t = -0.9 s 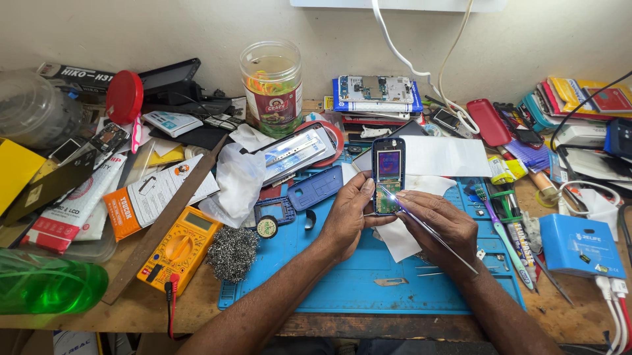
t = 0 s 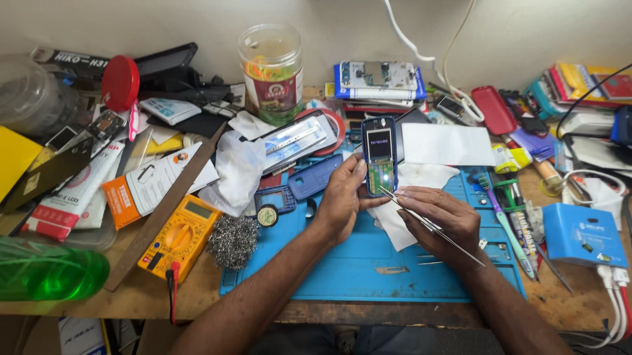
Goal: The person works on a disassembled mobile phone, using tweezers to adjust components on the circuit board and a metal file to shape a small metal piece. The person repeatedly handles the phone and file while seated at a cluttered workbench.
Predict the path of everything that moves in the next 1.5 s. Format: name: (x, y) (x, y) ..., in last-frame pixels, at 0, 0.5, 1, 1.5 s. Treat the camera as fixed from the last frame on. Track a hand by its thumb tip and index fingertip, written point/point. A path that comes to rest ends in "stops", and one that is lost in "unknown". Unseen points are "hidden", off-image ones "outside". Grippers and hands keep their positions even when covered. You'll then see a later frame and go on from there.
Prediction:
metal tweezers: (433, 227) (427, 228) (430, 226) (509, 198)
right hand: (399, 211)/(399, 197) (396, 215)/(393, 201) (397, 214)/(395, 199) (475, 170)/(484, 152)

